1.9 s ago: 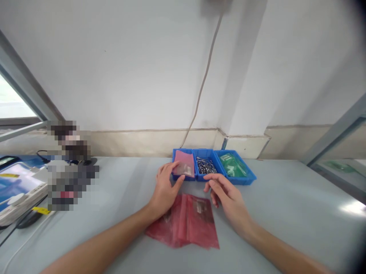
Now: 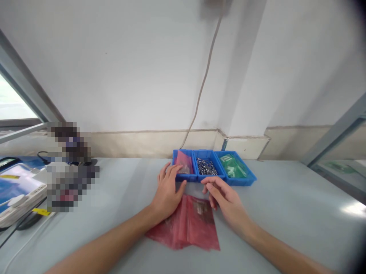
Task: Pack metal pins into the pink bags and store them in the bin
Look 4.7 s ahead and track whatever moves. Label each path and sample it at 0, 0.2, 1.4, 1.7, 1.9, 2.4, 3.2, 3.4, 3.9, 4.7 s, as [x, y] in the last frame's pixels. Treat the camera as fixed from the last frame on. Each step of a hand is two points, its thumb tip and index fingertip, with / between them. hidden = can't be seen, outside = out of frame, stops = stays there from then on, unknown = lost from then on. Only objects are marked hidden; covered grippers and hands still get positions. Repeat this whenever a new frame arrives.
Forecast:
pink bag of metal pins: [202, 222] [202, 222] [202, 222] [200, 225] [201, 219] [204, 204] [203, 208] [201, 196] [195, 178] [203, 190]
left hand: [183, 181]/[183, 168] [181, 181]/[183, 169] [183, 182]/[186, 173] [183, 182]/[185, 173] [183, 181]/[185, 172] [190, 191]/[200, 190] [191, 196]/[198, 194] [191, 192]/[193, 192] [186, 183]/[187, 182] [194, 198]/[191, 201]
right hand: [207, 182]/[203, 184] [207, 182]/[202, 184] [195, 205]/[197, 202] [198, 201]/[200, 203] [200, 196]/[203, 198] [210, 183]/[205, 182] [206, 190]/[200, 186] [208, 187]/[201, 187] [211, 186]/[204, 183] [212, 183]/[209, 185]

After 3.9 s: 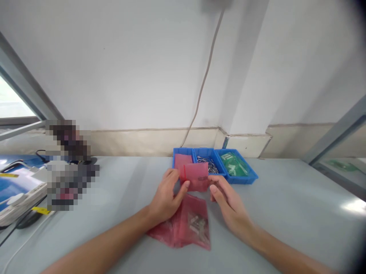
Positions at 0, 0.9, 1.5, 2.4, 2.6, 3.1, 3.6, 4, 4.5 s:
pink bag of metal pins: [196, 177] [204, 188] [205, 192] [205, 181] [204, 179] [203, 179] [202, 183] [201, 190] [201, 193]
left hand: [187, 182]/[188, 180] [194, 197]/[192, 200] [196, 198]/[200, 197] [190, 189]/[195, 183] [188, 186]/[197, 183] [191, 190]/[198, 185] [184, 189]/[201, 184] [187, 188]/[196, 181] [189, 186]/[194, 185]
right hand: [212, 184]/[205, 181] [213, 181]/[210, 183] [212, 180]/[211, 186] [224, 176]/[210, 183] [225, 175]/[210, 181] [214, 179]/[211, 183] [213, 178]/[212, 185] [207, 181]/[206, 178] [204, 184]/[204, 180]

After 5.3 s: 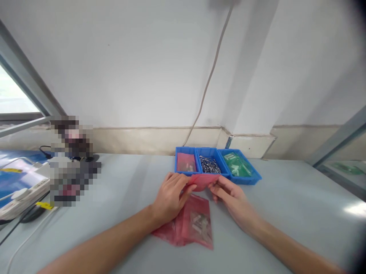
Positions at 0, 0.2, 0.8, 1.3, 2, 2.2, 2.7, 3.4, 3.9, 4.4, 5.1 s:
pink bag of metal pins: [202, 182] [201, 183] [204, 183] [202, 185] [201, 186] [200, 184] [205, 186] [208, 177] [203, 175] [201, 180] [205, 188]
left hand: [193, 186]/[191, 189] [194, 188]/[193, 184] [186, 189]/[202, 179] [192, 194]/[201, 180] [194, 188]/[195, 188] [195, 186]/[191, 190] [195, 194]/[197, 192] [192, 191]/[202, 182] [182, 185]/[200, 179] [182, 187]/[197, 181] [190, 186]/[194, 186]
right hand: [209, 184]/[208, 186] [208, 184]/[209, 190] [213, 179]/[217, 192] [210, 182]/[216, 197] [209, 184]/[206, 186] [207, 187]/[208, 189] [213, 181]/[215, 190] [221, 176]/[214, 186] [220, 180]/[212, 180] [213, 189]/[209, 184] [215, 184]/[214, 188]

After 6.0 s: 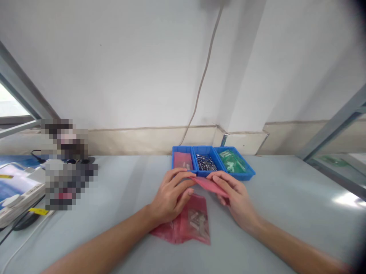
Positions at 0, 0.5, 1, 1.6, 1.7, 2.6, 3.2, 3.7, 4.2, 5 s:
pink bag of metal pins: [209, 186] [201, 182] [194, 182] [189, 174] [186, 168] [180, 158] [183, 161] stops
pink bag of metal pins: [196, 218] [196, 218] [196, 218] [196, 218] [196, 218] [196, 218] [196, 218] [195, 219] [203, 202] [201, 183]
left hand: [190, 189]/[198, 185] [182, 188]/[198, 177] [185, 179]/[185, 183] [186, 177]/[190, 172] [184, 176]/[186, 165] [187, 173]/[182, 157] [187, 178]/[188, 168] [185, 176]/[186, 165] [186, 184]/[198, 173] [189, 183]/[191, 182]
right hand: [213, 175]/[210, 181] [209, 178]/[210, 189] [206, 183]/[205, 186] [205, 182]/[198, 174] [205, 182]/[198, 174] [205, 183]/[198, 178] [201, 187]/[198, 181] [197, 197]/[199, 199] [206, 181]/[206, 182] [205, 185]/[203, 186]

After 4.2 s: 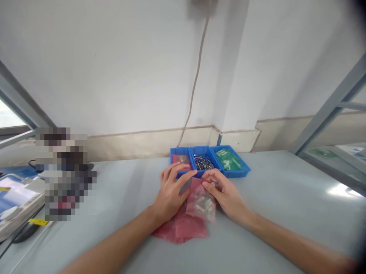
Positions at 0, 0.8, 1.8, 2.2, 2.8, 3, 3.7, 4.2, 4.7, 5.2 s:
pink bag of metal pins: [201, 200] [198, 182] [200, 176] [200, 180] [203, 185] [200, 189] [199, 186] [198, 186] [201, 185] [198, 179]
left hand: [185, 184]/[196, 173] [188, 183]/[190, 182] [189, 191]/[196, 182] [189, 192]/[195, 179] [182, 185]/[196, 178] [187, 187]/[196, 178] [187, 184]/[196, 178] [184, 183]/[194, 176] [185, 184]/[194, 178] [189, 184]/[192, 182]
right hand: [204, 180]/[204, 181] [203, 184]/[201, 185] [209, 179]/[206, 182] [212, 177]/[211, 183] [211, 177]/[210, 184] [208, 179]/[207, 177] [209, 181]/[206, 182] [210, 183]/[203, 180] [208, 182]/[204, 180] [208, 179]/[203, 182]

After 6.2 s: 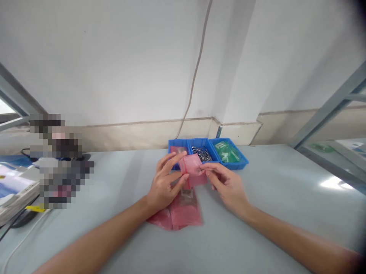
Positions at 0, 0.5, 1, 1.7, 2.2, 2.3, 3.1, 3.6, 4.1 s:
pink bag of metal pins: [193, 170] [194, 174] [201, 170] [198, 180] [196, 174] [196, 174] [195, 172] [196, 175] [197, 178]
left hand: [185, 174]/[186, 179] [184, 176]/[187, 181] [182, 178]/[193, 173] [185, 177]/[190, 173] [185, 178]/[187, 176] [186, 179]/[187, 176] [188, 180]/[187, 180] [188, 180]/[188, 183] [188, 180]/[189, 185]

